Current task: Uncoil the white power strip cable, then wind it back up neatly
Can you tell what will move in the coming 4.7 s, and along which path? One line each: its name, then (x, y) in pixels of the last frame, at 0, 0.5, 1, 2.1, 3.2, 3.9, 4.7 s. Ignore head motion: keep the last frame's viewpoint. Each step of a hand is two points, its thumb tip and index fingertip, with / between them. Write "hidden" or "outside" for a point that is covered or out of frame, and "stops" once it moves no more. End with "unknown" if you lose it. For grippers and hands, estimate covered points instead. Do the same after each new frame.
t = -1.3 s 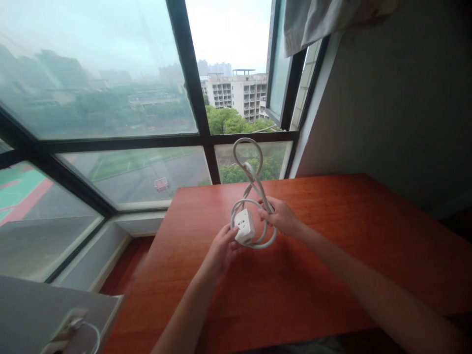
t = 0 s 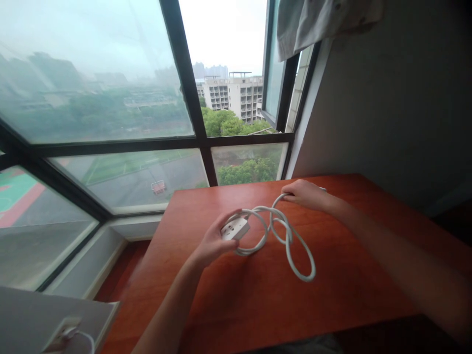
white power strip with cable: (247, 228) (238, 211) (246, 207) (251, 212) (244, 217) (243, 218) (247, 216)
left hand: (238, 243)/(240, 210) (237, 213)/(225, 198) (257, 223)/(247, 201) (261, 229)/(248, 206) (243, 228)/(238, 216) (238, 229)/(239, 218) (219, 215)/(223, 216)
right hand: (282, 198)/(288, 202) (254, 212)/(259, 204) (257, 200)/(257, 191) (264, 186)/(259, 181) (268, 206)/(267, 201) (250, 228)/(248, 217) (280, 211)/(277, 208)

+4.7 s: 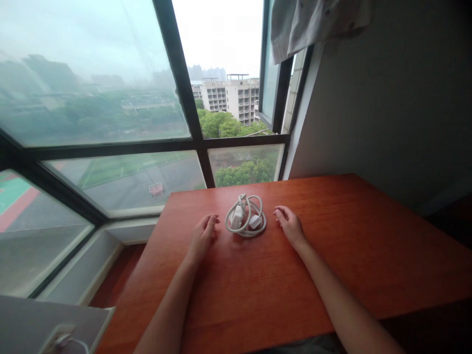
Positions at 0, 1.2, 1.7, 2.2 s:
left hand: (216, 217)/(220, 218) (229, 220)/(226, 217) (228, 221)/(225, 215) (224, 219)/(223, 211)
right hand: (277, 212)/(274, 209) (268, 221)/(264, 221) (250, 216)/(244, 209) (234, 219)/(228, 216)

